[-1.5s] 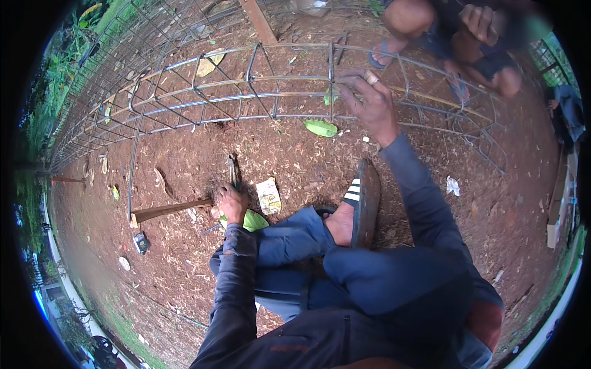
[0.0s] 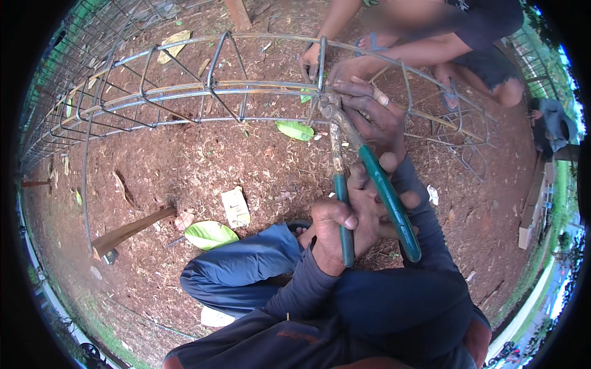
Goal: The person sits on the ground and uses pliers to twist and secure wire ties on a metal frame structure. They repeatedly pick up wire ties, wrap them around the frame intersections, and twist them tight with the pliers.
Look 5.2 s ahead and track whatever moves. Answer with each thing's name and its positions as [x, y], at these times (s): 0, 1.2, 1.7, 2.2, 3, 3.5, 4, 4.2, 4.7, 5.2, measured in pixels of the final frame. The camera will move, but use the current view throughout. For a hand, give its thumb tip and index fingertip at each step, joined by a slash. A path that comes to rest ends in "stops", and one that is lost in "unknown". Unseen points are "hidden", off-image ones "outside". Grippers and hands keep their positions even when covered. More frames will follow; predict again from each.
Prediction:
green-handled pliers: [353, 166] [299, 169] [297, 161] [313, 182] [292, 165] [285, 162] [303, 167] [284, 156] [281, 214] [278, 242]
left hand: [346, 228]/[352, 167] [308, 191]/[314, 184] [288, 179]/[273, 167] [301, 237]/[334, 226] [291, 202]/[290, 201] [269, 205]/[245, 185] [288, 206]/[311, 209] [270, 192]/[263, 194] [276, 244]/[277, 237] [263, 261]/[278, 259]
right hand: [341, 109]/[342, 104] [340, 113]/[335, 109] [300, 144]/[285, 152] [315, 113]/[306, 132] [365, 135]/[342, 132] [291, 116]/[273, 127] [317, 127]/[267, 113] [300, 160]/[276, 156] [325, 185]/[335, 154] [310, 193]/[302, 183]

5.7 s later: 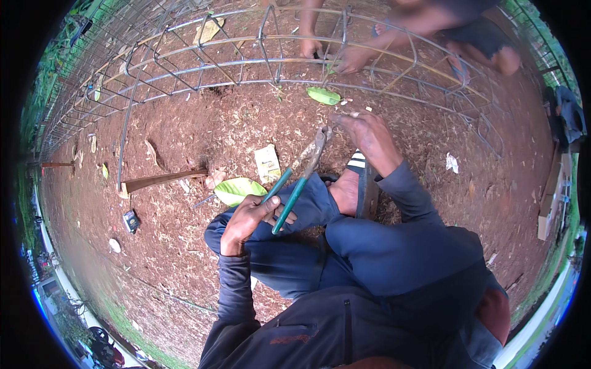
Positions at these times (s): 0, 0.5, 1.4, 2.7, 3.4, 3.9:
green-handled pliers: [298, 173] [241, 160] [238, 143] stops
thin metal wire tie: hidden hidden [329, 151] [325, 126] [334, 94] [326, 92]
left hand: [276, 196]/[286, 206] [254, 181]/[265, 207] [326, 166]/[323, 150] [325, 132]/[326, 130] [329, 100]/[328, 96] [327, 99]/[327, 94]
right hand: [351, 130]/[338, 118] [314, 160]/[310, 166] [337, 125]/[324, 128] [326, 117]/[324, 108] [343, 96]/[343, 91] [331, 87]/[330, 89]

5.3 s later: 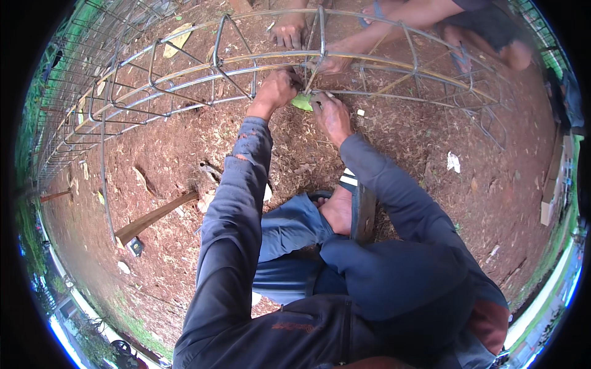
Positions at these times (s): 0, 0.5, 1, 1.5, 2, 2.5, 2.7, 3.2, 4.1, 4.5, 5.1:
green-handled pliers: [214, 174] [214, 174] [214, 174] [214, 174] [224, 178] [225, 187] [276, 171] [312, 146] [320, 136] [317, 136] [310, 132]
small green leaf: [302, 101] [317, 123] stops
left hand: [293, 85]/[299, 80] [288, 91]/[300, 86] [292, 92]/[294, 88] [270, 118]/[277, 111] [246, 181]/[219, 179] [242, 186]/[242, 182] [288, 183]/[291, 158] [318, 171]/[341, 143] [332, 173]/[339, 152] [330, 170]/[340, 149] [320, 167]/[340, 146]
right hand: [313, 102]/[316, 98] [312, 104]/[315, 100] [305, 108]/[314, 101] [312, 99]/[304, 98] [314, 106]/[305, 107] [360, 118]/[356, 122] [365, 118]/[362, 122] [373, 120]/[371, 127] [380, 124]/[383, 132] [380, 124]/[383, 131] [385, 126]/[386, 133]

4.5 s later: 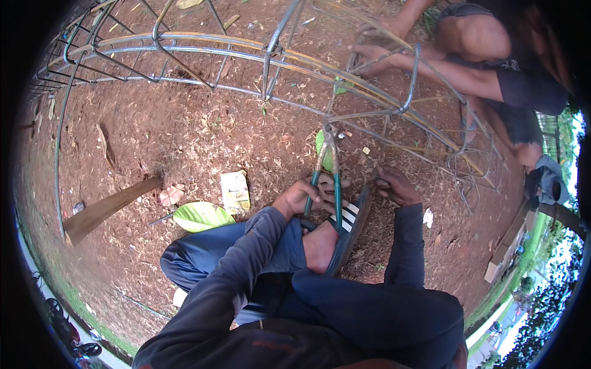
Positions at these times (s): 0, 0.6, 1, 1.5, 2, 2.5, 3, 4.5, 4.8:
green-handled pliers: [327, 171] [325, 168] [313, 166] [313, 168] [306, 149] [295, 162] [295, 162] [300, 160] [302, 160]
left hand: [316, 200]/[333, 182] [310, 196]/[336, 179] [293, 190]/[312, 178] [317, 177]/[314, 175] [297, 163]/[290, 152] [288, 188]/[264, 167] [279, 179]/[285, 178] [291, 182]/[282, 175] [293, 185]/[276, 176]
right hand: [380, 168]/[379, 176] [382, 170]/[381, 177] [379, 186]/[372, 193] [375, 188]/[374, 188] [308, 147]/[306, 145] [306, 122]/[293, 125] [311, 117]/[292, 126] [347, 153]/[328, 145] [292, 129]/[288, 140]

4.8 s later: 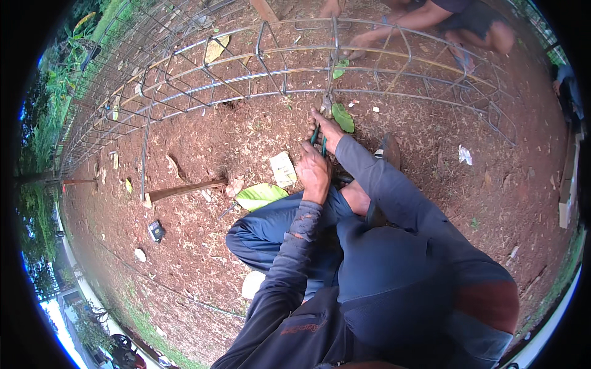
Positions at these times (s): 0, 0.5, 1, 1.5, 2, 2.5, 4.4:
green-handled pliers: [321, 129] [327, 130] [328, 137] [331, 136] [322, 120] [310, 141] [258, 98]
left hand: [324, 154]/[309, 151] [330, 154]/[336, 151] [333, 162]/[321, 157] [321, 151]/[344, 145] [317, 145]/[314, 139] [313, 163]/[329, 166] [230, 112]/[214, 110]
right hand: [309, 112]/[310, 123] [322, 113]/[314, 121] [315, 123]/[315, 130] [324, 120]/[331, 128] [338, 117]/[334, 119] [344, 116]/[339, 118] unknown

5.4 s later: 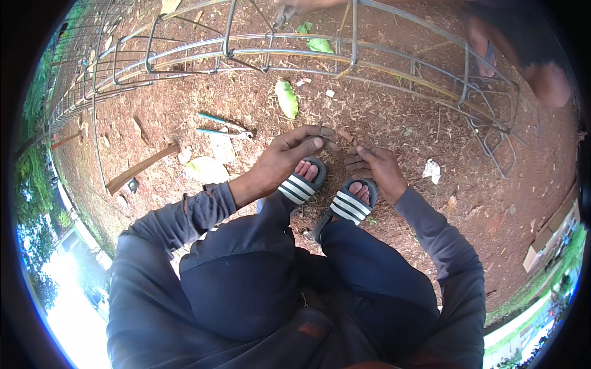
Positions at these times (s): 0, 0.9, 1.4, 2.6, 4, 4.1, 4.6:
thin metal wire tie: [342, 148] [346, 124] [349, 137] [352, 86] [341, 83] [339, 77] [337, 78]
left hand: [320, 142]/[330, 133] [345, 132]/[354, 129] [344, 146]/[354, 141] [339, 96]/[345, 96] [331, 89]/[334, 83] [329, 78]/[332, 71] [334, 59]/[336, 53]
right hand: [359, 148]/[349, 154] [353, 130]/[348, 117] [389, 120]/[378, 118] [357, 65]/[365, 63] [349, 87]/[352, 86] [348, 82]/[350, 80] [338, 86]/[341, 83]

